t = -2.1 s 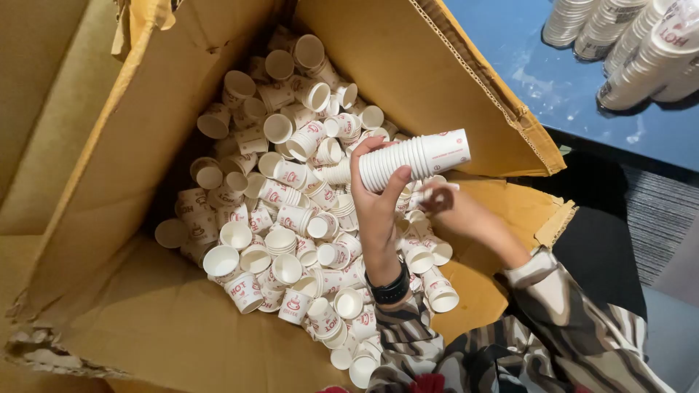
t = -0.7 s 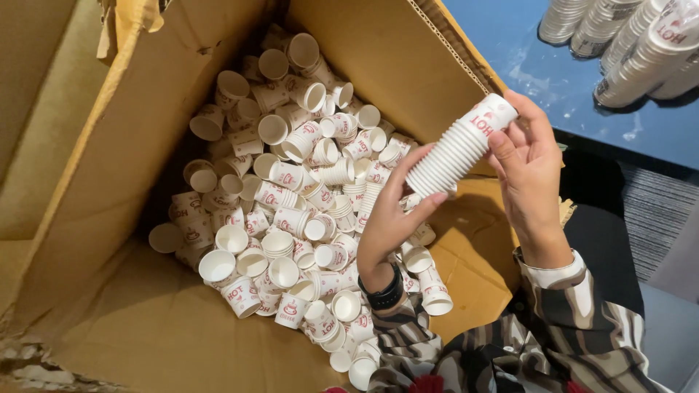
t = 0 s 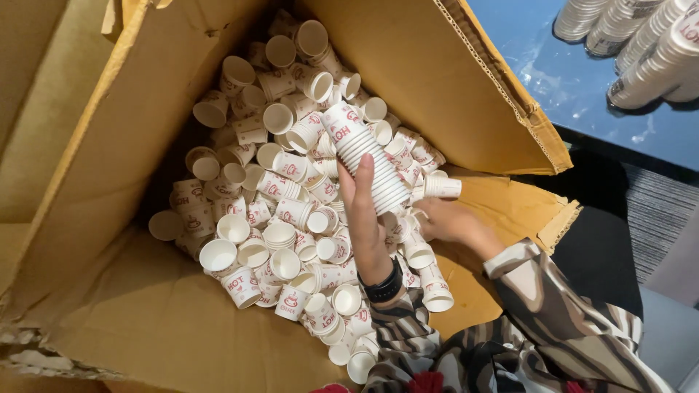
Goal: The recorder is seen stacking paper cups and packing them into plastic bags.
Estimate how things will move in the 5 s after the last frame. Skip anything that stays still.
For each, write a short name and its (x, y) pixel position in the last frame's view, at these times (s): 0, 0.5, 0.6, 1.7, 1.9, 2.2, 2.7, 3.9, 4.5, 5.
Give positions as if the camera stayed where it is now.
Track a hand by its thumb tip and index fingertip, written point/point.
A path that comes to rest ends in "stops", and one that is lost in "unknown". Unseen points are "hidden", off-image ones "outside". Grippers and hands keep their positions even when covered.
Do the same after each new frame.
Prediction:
tall stack of white paper cups: (366, 158) (398, 157) (400, 159) (403, 169) (405, 168) (392, 171) (430, 185) (482, 169) outside (662, 92)
white paper cup with red print: hidden (418, 225) (441, 192) (402, 130) (406, 129) (388, 134) (449, 157) hidden hidden hidden
few nested white paper cups: hidden hidden hidden hidden hidden (420, 195) (480, 114) (509, 135) outside hidden
left hand: (393, 156)/(387, 137) (402, 161)/(386, 127) (404, 162)/(389, 125) (416, 160)/(404, 133) (411, 161)/(401, 135) (401, 158)/(390, 133) (454, 191)/(437, 141) (460, 170)/(456, 123) (425, 154)/(428, 131) (409, 163)/(412, 145)
right hand: (418, 218)/(414, 205) (425, 235)/(419, 215) (444, 202)/(443, 175) (379, 190)/(365, 165) (404, 157)/(380, 143) (424, 195)/(421, 178) (472, 154)/(474, 104) (469, 191)/(470, 155) (654, 111)/outside (636, 147)/(632, 132)

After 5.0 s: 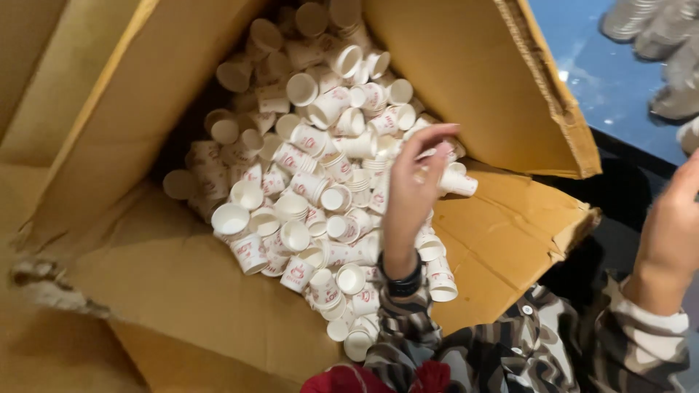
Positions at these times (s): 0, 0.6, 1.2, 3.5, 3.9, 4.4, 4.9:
clear plastic sleeve bag: hidden hidden hidden outside outside (574, 324) outside
left hand: (444, 147)/(449, 129) (569, 328)/(544, 307) (577, 353)/(557, 320) (614, 162)/(628, 151) outside (608, 132)/(626, 122) outside
right hand: (685, 163)/(683, 148) (374, 294)/(348, 281) (359, 338)/(331, 330) outside outside (571, 274)/(582, 261) outside

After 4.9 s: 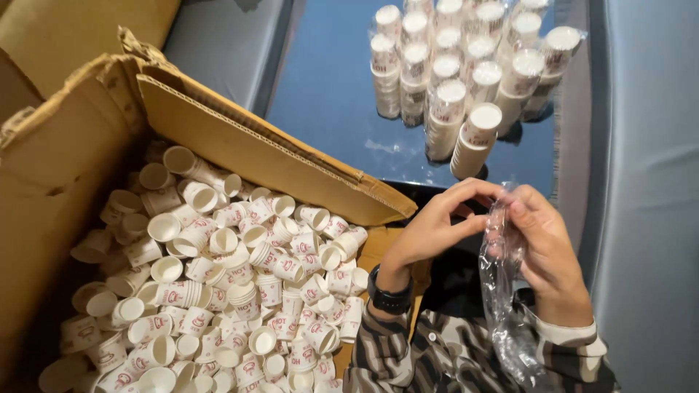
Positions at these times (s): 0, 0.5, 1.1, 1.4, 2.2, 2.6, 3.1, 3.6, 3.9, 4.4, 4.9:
tall stack of white paper cups: (476, 142) (476, 142) (476, 142) (476, 142) (485, 157) (486, 199) (561, 203) (515, 137) (516, 150) (506, 141) (559, 164)
clear plastic sleeve bag: (505, 284) (507, 207) (595, 146) (560, 142) (489, 148) (488, 179) (566, 179) (515, 121) (518, 138) (507, 129) (560, 155)
left hand: (490, 221)/(503, 195) (509, 166)/(513, 138) (510, 148)/(502, 155) (466, 127)/(467, 128) (453, 163)/(447, 164) (470, 176)/(473, 172) (452, 155)/(438, 130) (513, 174)/(506, 160) (507, 166)/(502, 149) (508, 173)/(498, 153) (501, 160)/(490, 162)
right hand: (519, 205)/(515, 212) (513, 172)/(512, 163) (554, 112)/(566, 108) (526, 103)/(541, 99) (495, 174)/(497, 166) (536, 201)/(532, 197) (609, 214)/(577, 189) (542, 161)/(544, 150) (503, 191)/(516, 166) (515, 183)/(546, 144) (543, 200)/(549, 161)

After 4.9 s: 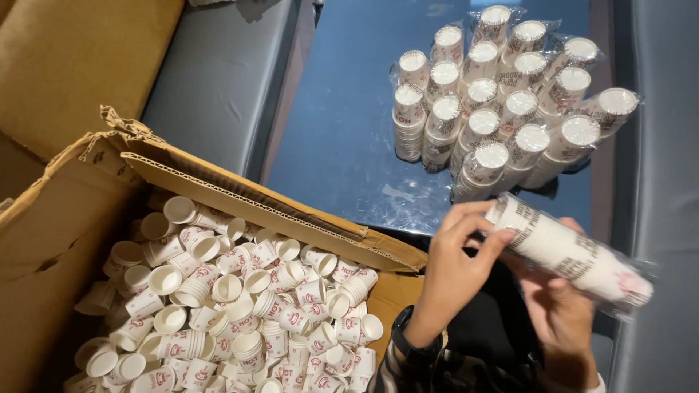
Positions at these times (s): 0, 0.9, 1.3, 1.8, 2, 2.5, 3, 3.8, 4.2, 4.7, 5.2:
tall stack of white paper cups: (568, 253) (532, 187) (506, 149) (487, 94) (487, 77) (482, 48) stops
clear plastic sleeve bag: (568, 253) (547, 184) (510, 146) (482, 92) (484, 75) (481, 46) stops
left hand: (504, 230)/(492, 229) (489, 202)/(409, 153) (458, 191)/(424, 159) (462, 189)/(428, 159) (463, 190)/(427, 160) (463, 190)/(429, 158) (458, 188)/(428, 158) (413, 169)/(384, 148) (405, 172)/(374, 156) (412, 178)/(375, 161) (415, 180)/(379, 163)
right hand: (549, 276)/(558, 225) (511, 214)/(610, 145) (493, 182)/(590, 121) (488, 136)/(570, 75) (488, 121)/(564, 61) (483, 101)/(554, 44) (495, 153)/(537, 104) (421, 208)/(408, 169) (395, 194)/(382, 169) (403, 176)/(381, 135) (409, 166)/(386, 126)

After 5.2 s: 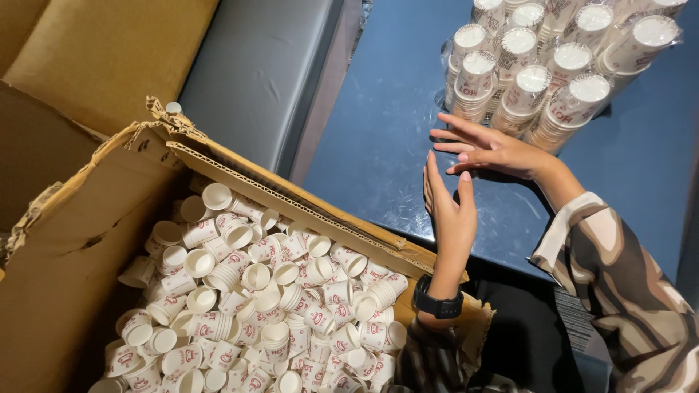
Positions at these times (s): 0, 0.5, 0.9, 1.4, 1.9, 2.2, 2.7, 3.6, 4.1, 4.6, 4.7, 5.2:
short stack of white paper cups: hidden hidden hidden hidden (347, 260) (347, 260) (342, 268) (352, 266) (341, 279) (372, 251) (366, 258) (366, 254)
left hand: (467, 176)/(430, 154) (470, 181)/(438, 158) (454, 184)/(428, 161) (452, 265)/(430, 228) (329, 280)/(322, 264) (325, 287)/(324, 270) (319, 295)/(305, 274) (317, 287)/(306, 272) (342, 293)/(322, 265) (323, 295)/(295, 268) (337, 303)/(315, 271) (331, 297)/(320, 276)
right hand: (462, 160)/(441, 116) (475, 145)/(447, 111) (465, 186)/(454, 171) (425, 289)/(435, 254) (354, 279)/(352, 263) (352, 272)/(350, 266) (359, 272)/(362, 264) (363, 275)/(366, 254) (358, 300)/(344, 266) (384, 263)/(380, 252) stops

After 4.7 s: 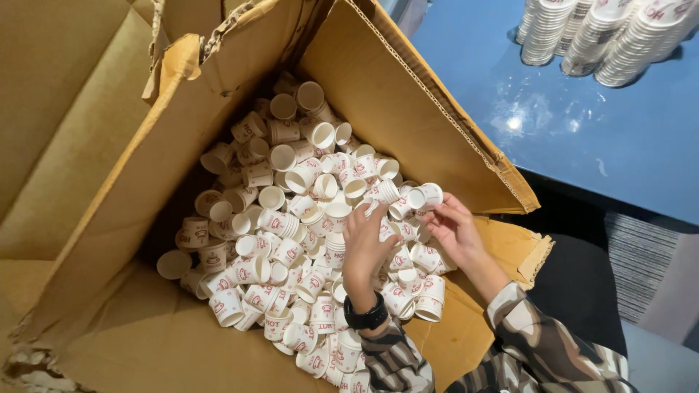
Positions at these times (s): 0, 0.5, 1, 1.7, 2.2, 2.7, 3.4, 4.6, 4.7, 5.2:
short stack of white paper cups: (426, 196) (427, 193) (426, 196) (415, 196) (422, 197) (430, 191) (416, 195) (380, 182) stops
left hand: (395, 234)/(377, 199) (388, 228)/(380, 206) (371, 217)/(378, 200) (405, 202)/(397, 183) (410, 199)/(397, 178) (409, 243)/(395, 223) (426, 200)/(413, 182) (395, 192)/(375, 173) stops
right hand: (440, 205)/(435, 196) (441, 201)/(437, 194) (440, 202)/(437, 196) (428, 209)/(421, 195) (439, 204)/(431, 195) (449, 200)/(443, 190) (435, 211)/(424, 200) (414, 244)/(406, 225) (414, 242)/(410, 219) (418, 229)/(415, 213)

